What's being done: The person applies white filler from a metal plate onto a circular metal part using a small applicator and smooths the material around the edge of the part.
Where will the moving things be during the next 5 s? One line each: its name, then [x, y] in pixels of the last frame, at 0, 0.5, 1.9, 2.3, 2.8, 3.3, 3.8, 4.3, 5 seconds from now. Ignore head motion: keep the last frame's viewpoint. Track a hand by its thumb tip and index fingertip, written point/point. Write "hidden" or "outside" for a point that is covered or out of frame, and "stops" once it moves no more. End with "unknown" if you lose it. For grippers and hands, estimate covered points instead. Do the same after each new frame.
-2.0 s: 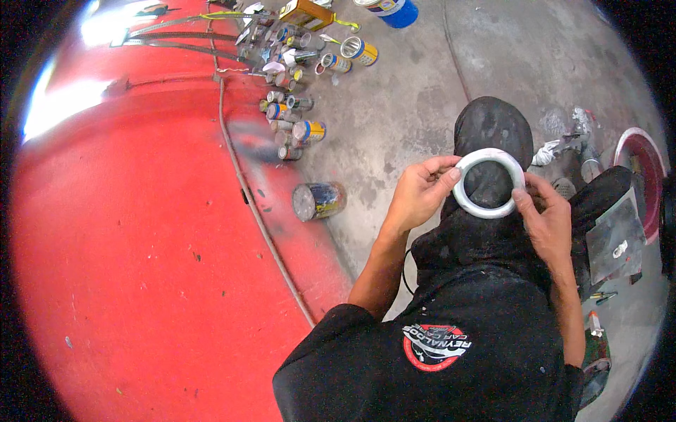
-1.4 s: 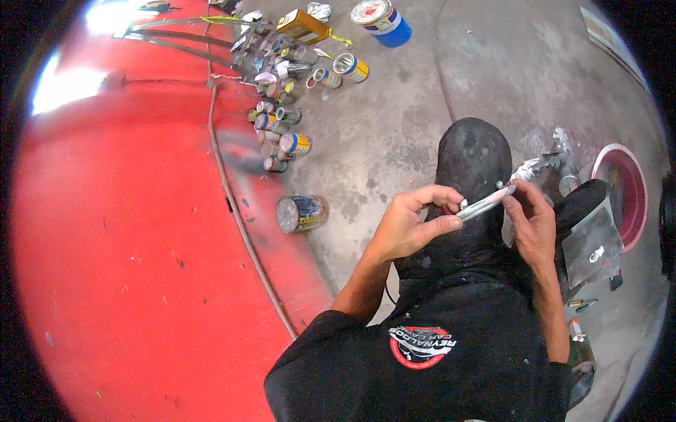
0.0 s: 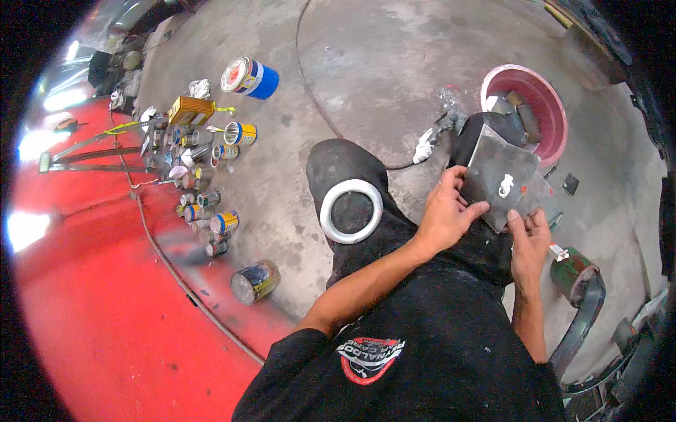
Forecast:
metal mixing plate with white filler blob: [500, 178] [440, 201] [356, 202] [333, 208] [340, 202] [347, 206] [355, 203] [342, 202] [342, 209]
thin metal spreader blade: [533, 197] [532, 183] [405, 209] [416, 218] [432, 190] [419, 168] [405, 196] [399, 199] [433, 165]
left hand: [486, 206]/[465, 172] [437, 231]/[442, 207] [348, 215]/[352, 194] [330, 210]/[331, 191] [323, 199]/[321, 183] [337, 206]/[340, 188] [349, 212]/[350, 192] [338, 206]/[337, 187] [331, 210]/[332, 193]
right hand: [515, 208]/[518, 212] [569, 184]/[564, 177] [415, 237]/[383, 213] [439, 240]/[401, 223] [444, 220]/[414, 207] [437, 205]/[397, 187] [427, 234]/[380, 208] [441, 226]/[391, 213] [447, 201]/[411, 182]

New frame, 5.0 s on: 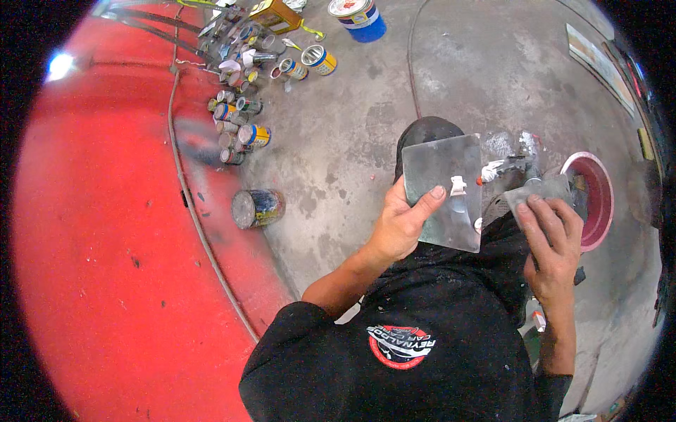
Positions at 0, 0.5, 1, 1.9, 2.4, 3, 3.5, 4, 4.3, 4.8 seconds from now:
metal mixing plate with white filler blob: [444, 192] [450, 198] [444, 188] [427, 181] [427, 177] [429, 183] [433, 179] [428, 177] [430, 184] [429, 185]
thin metal spreader blade: [541, 206] [528, 199] [513, 208] [505, 225] [520, 204] [509, 204] [501, 213] [509, 212] stops
left hand: [439, 187]/[441, 171] [449, 198]/[451, 180] [442, 181]/[442, 165] [437, 195]/[433, 177] [434, 186]/[425, 162] [435, 187]/[428, 165] [443, 197]/[434, 173] [436, 184]/[427, 159] [437, 191]/[431, 170] [432, 187]/[426, 164]
right hand: [532, 239]/[522, 209] [521, 236]/[506, 205] [517, 247]/[502, 220] [504, 262]/[485, 233] [521, 245]/[504, 211] [497, 251]/[478, 225] [497, 255]/[475, 226] [508, 245]/[492, 215] [515, 257]/[495, 227] [507, 256]/[489, 228]

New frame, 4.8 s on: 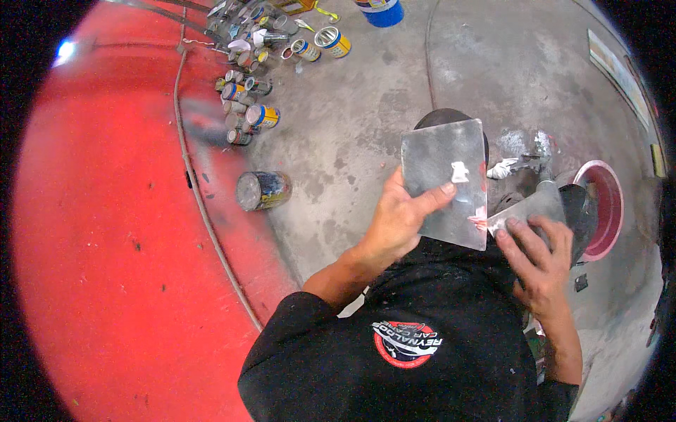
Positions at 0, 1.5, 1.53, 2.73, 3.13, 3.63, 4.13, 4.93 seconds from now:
metal mixing plate with white filler blob: [447, 183] [448, 185] [446, 180] [444, 177] [446, 181] [445, 174] [441, 168] [446, 177]
left hand: [451, 185]/[445, 160] [455, 194]/[444, 161] [454, 191]/[444, 159] [447, 185]/[439, 159] [455, 189]/[447, 161] [452, 187]/[444, 162] [446, 175]/[433, 149] [457, 190]/[445, 157]
right hand: [520, 262]/[505, 232] [520, 256]/[500, 227] [518, 258]/[498, 230] [530, 250]/[515, 217] [520, 261]/[500, 231] [525, 250]/[505, 218] [514, 260]/[506, 226] [522, 258]/[501, 228]

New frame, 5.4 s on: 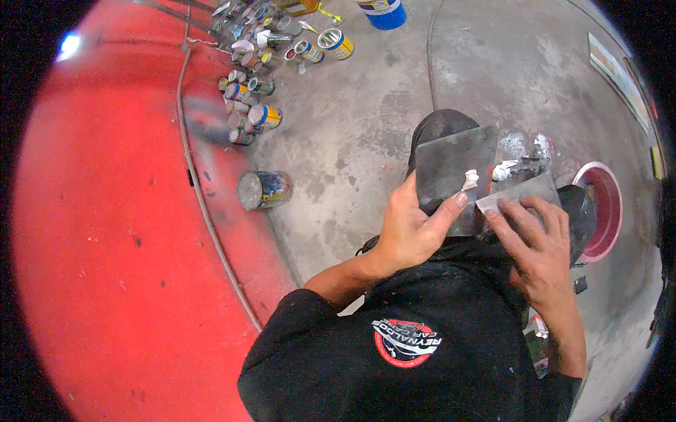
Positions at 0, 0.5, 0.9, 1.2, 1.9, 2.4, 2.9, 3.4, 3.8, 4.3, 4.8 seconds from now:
silver circular ring part: hidden hidden hidden hidden [444, 194] [458, 202] [519, 215] [535, 226] [537, 224] [542, 228] [535, 225]
metal mixing plate with white filler blob: [455, 180] [447, 174] [439, 170] [440, 169] [381, 116] [388, 126] [426, 171] [429, 170] [418, 177] [446, 204] [428, 220]
thin metal spreader blade: [520, 207] [499, 226] [530, 205] [524, 204] [545, 200] [496, 170] [547, 170] [569, 165] [568, 170] [566, 180] [562, 172]
left hand: [461, 196]/[452, 167] [448, 175]/[437, 149] [448, 179]/[439, 155] [451, 183]/[443, 160] [371, 119]/[374, 109] [370, 136]/[373, 119] [407, 162]/[407, 152] [376, 144]/[391, 145] [402, 160]/[385, 139] [448, 222]/[411, 168] [411, 207]/[406, 186]
right hand: [520, 250]/[499, 215] [502, 259]/[491, 235] [528, 248]/[513, 214] [521, 249]/[499, 216] [562, 207]/[575, 180] [470, 193]/[506, 162] [526, 197]/[557, 170] [543, 194]/[578, 167] [546, 194]/[582, 168] [548, 200]/[584, 176] [542, 198]/[575, 168]

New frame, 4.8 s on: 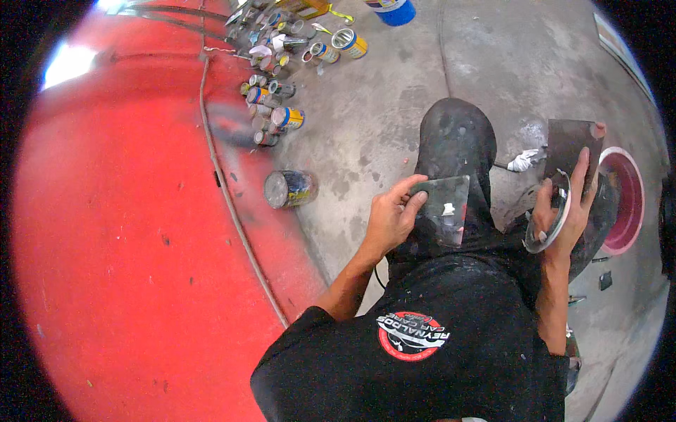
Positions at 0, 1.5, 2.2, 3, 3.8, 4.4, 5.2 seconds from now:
silver circular ring part: [548, 211] [480, 159] [490, 168] [477, 154] [475, 152] [416, 117] [434, 128]
thin metal spreader blade: [574, 153] [546, 199] [566, 177] [574, 177] [570, 175] [567, 173] [562, 178]
left hand: [426, 199]/[421, 178] [448, 144]/[472, 139] [466, 159]/[489, 149] [480, 183]/[467, 154] [473, 180]/[459, 160] [443, 146]/[430, 119] [446, 152]/[438, 130]
right hand: [556, 183]/[586, 148] [552, 195]/[563, 186] [548, 217]/[538, 181] [572, 209]/[566, 177] unknown

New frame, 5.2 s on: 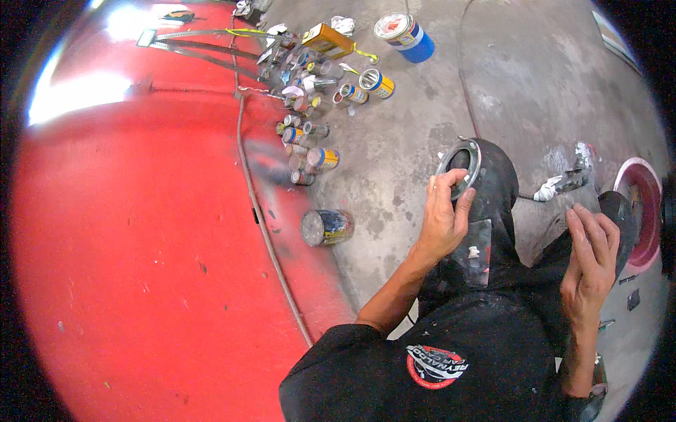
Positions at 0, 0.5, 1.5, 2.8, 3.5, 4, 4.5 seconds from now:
silver circular ring part: [458, 170] [458, 169] [463, 165] [469, 180] [468, 182] [471, 185] [484, 192]
thin metal spreader blade: [577, 208] [579, 205] [569, 195] [521, 173] [528, 177] [527, 183] [542, 191]
left hand: [469, 192]/[461, 172] [468, 192]/[461, 174] [444, 189]/[428, 154] [441, 203]/[462, 200] [440, 206]/[462, 190] [449, 213]/[465, 195] [471, 224]/[481, 202]
right hand: [581, 246]/[574, 213] [581, 243]/[573, 212] [571, 242]/[561, 206] [511, 220]/[492, 192] [519, 222]/[499, 194] [525, 226]/[502, 198] [530, 238]/[514, 213]

